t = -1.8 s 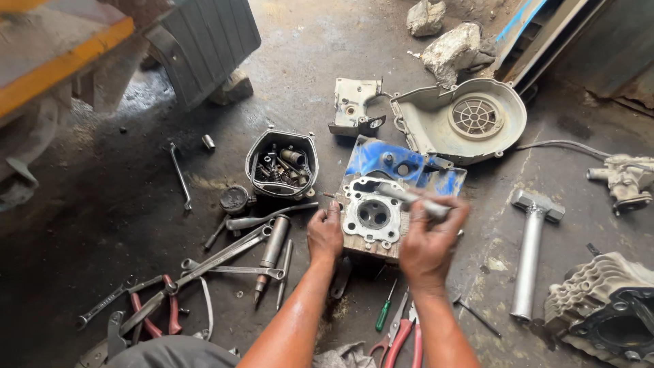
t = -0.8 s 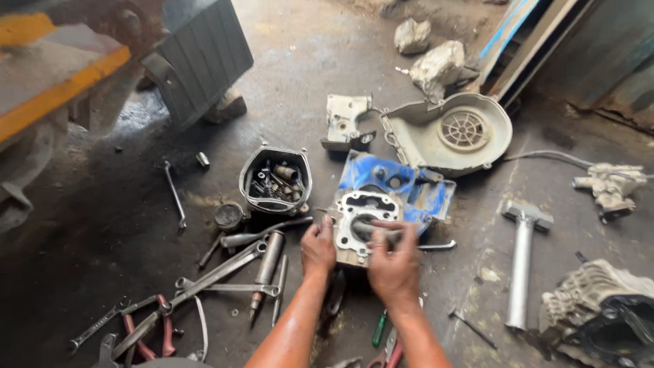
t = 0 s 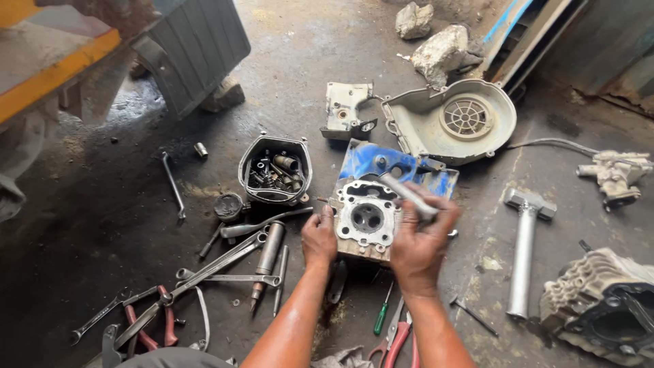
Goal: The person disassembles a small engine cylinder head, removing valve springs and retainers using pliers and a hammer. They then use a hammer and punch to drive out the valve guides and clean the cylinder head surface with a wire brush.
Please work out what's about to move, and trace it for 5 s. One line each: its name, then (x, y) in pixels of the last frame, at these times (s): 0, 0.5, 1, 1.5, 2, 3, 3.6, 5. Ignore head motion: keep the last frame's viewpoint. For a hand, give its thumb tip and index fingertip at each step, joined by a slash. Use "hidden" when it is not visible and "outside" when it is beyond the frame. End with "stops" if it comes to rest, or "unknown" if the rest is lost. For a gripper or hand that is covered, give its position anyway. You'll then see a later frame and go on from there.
cylindrical steel punch: (409, 195) (375, 215) (389, 202) (425, 207) (395, 344) stops
engine cylinder head: (367, 219) (369, 214) (365, 215) (367, 219) (370, 229) (370, 223) (376, 229) (364, 236)
thin metal head gasket: (618, 319) (618, 319) (618, 319) (618, 319) (618, 319) (618, 319) (618, 319) (624, 307)
brown oily cotton waste: hidden hidden hidden hidden (330, 294) (308, 315) stops
flat steel strip: hidden hidden hidden hidden hidden hidden (426, 231) (437, 261)
left hand: (328, 206)/(331, 225) (330, 205)/(333, 222) (328, 205)/(330, 223) (328, 216)/(328, 226) (339, 284)/(323, 276) (343, 215)/(318, 203) (350, 221)/(332, 200) (358, 225)/(332, 194)
right hand: (405, 207)/(420, 202) (378, 214)/(393, 206) (387, 213)/(400, 207) (419, 204)/(420, 187) (401, 351)/(396, 305) (429, 252)/(431, 247) (410, 244)/(403, 252) (650, 301)/outside

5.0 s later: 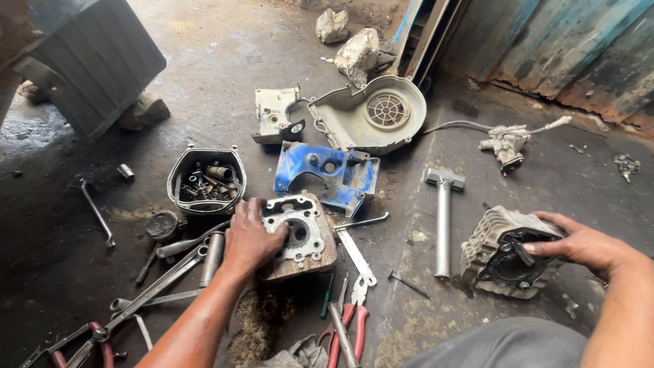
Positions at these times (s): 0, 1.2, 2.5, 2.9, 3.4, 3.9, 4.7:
finned cylinder block: (511, 254) (473, 251) (476, 249) (473, 248) (469, 246) (467, 248) (462, 248)
thin metal head gasket: (516, 258) (473, 254) (487, 254) (483, 249) (480, 246) (476, 250) (474, 251)
left hand: (287, 227)/(259, 201) (451, 236)/(453, 225) (487, 239)/(481, 231) (453, 247)/(461, 232) (462, 252)/(467, 238) (460, 240)/(461, 229) (456, 240)/(466, 227)
right hand: (529, 249)/(539, 221) (476, 201)/(490, 198) (466, 194)/(467, 203) (468, 192)/(469, 206) (470, 192)/(468, 207) (470, 186)/(473, 197) (467, 184)/(472, 193)

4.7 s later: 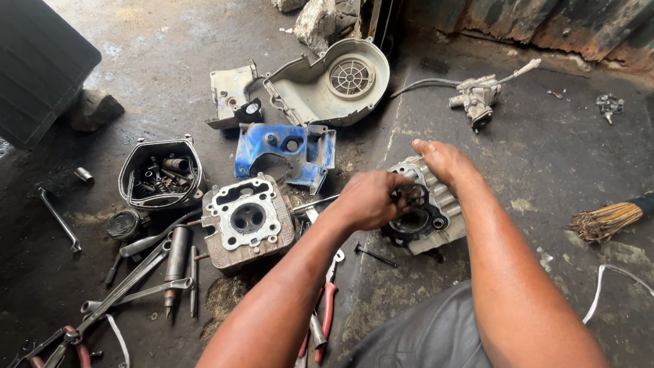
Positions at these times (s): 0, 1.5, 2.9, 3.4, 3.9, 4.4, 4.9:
thin metal head gasket: (414, 213) (398, 209) (358, 160) (158, 167) (152, 175) stops
long black chain guide: hidden hidden (381, 195) (380, 193) (380, 193) (390, 191) (336, 177)
left hand: (399, 203)/(410, 188) (436, 230)/(408, 218) (365, 165)/(371, 174) (163, 151)/(163, 154) (290, 185)/(280, 180) (378, 203)/(377, 197) (274, 199)/(281, 195)

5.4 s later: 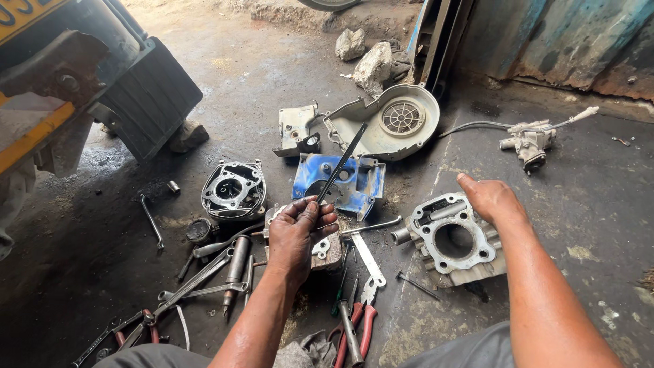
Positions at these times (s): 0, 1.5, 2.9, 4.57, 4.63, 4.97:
finned cylinder block: (456, 239) (460, 241) (466, 261) (494, 217) (491, 215) (488, 202)
long black chain guide: (341, 165) (239, 194) stops
red-handled combination pliers: (364, 308) (364, 308) (514, 232) hidden (566, 163) (294, 155)
left hand: (313, 204)/(318, 200) (369, 243)/(369, 233) (472, 217)/(459, 183) (523, 257)/(508, 186) (525, 256)/(510, 187) (505, 228)/(506, 194)
right hand: (462, 176)/(476, 189) (441, 199)/(471, 175) (511, 255)/(527, 225) unknown

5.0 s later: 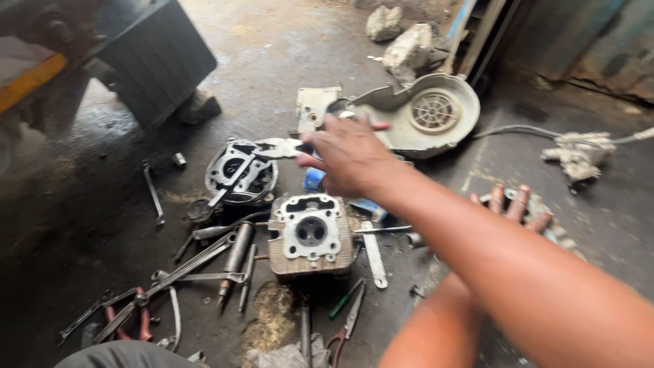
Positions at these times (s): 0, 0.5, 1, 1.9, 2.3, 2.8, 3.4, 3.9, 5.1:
finned cylinder block: (531, 227) (496, 253) (526, 276) (500, 275) (485, 290) (495, 284) (504, 271) (509, 256) (505, 250)
red-handled combination pliers: (310, 151) (484, 149) (603, 281) (612, 307) (612, 307) (612, 307) (599, 280) (624, 257) (607, 293)
steel hammer with metal handle: hidden hidden (552, 225) (552, 225) (485, 217) (497, 202) stops
left hand: (547, 260)/(553, 220) (524, 313)/(523, 224) (485, 285)/(514, 222) (439, 248)/(447, 257) (449, 260)/(445, 253) (464, 244)/(464, 235) (482, 313)/(486, 224) (548, 303)/(463, 233) (532, 301)/(531, 241)
right hand: (311, 166)/(312, 142) (493, 184)/(485, 150) (590, 253)/(608, 257) (511, 215)/(490, 229) (521, 236)/(522, 219) (529, 243)/(538, 236) (550, 288)/(606, 278) (590, 258)/(594, 266) (596, 339)/(591, 294)

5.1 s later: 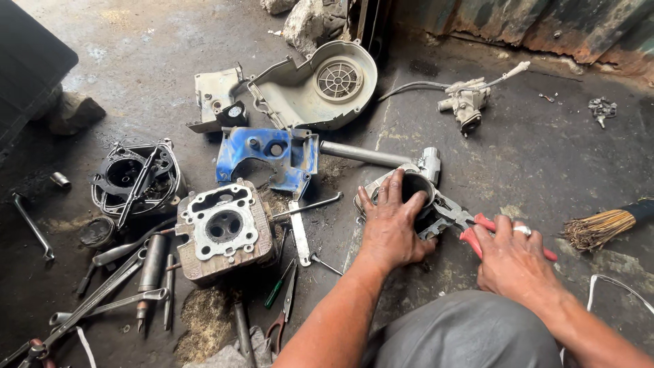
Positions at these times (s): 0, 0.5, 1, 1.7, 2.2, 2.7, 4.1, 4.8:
engine cylinder head: (224, 230) (224, 230) (224, 230) (224, 230) (224, 230) (224, 230) (215, 236) (211, 240)
finned cylinder block: (405, 206) (407, 209) (407, 206) (414, 209) (408, 208) (406, 210) (388, 224) (388, 224)
red-handled combination pliers: (476, 227) (484, 227) (488, 212) (492, 257) (472, 244) (473, 244) (477, 274) (477, 274)
left hand: (432, 248)/(423, 192) (429, 248)/(419, 200) (427, 248)/(415, 196) (404, 241)/(419, 165) (439, 248)/(409, 175) (439, 242)/(407, 174) (234, 222)/(227, 204) (224, 223)/(225, 209)
right hand: (488, 266)/(481, 228) (498, 256)/(482, 222) (512, 240)/(487, 214) (493, 296)/(490, 262) (480, 281)/(471, 240) (478, 283)/(473, 242) outside outside

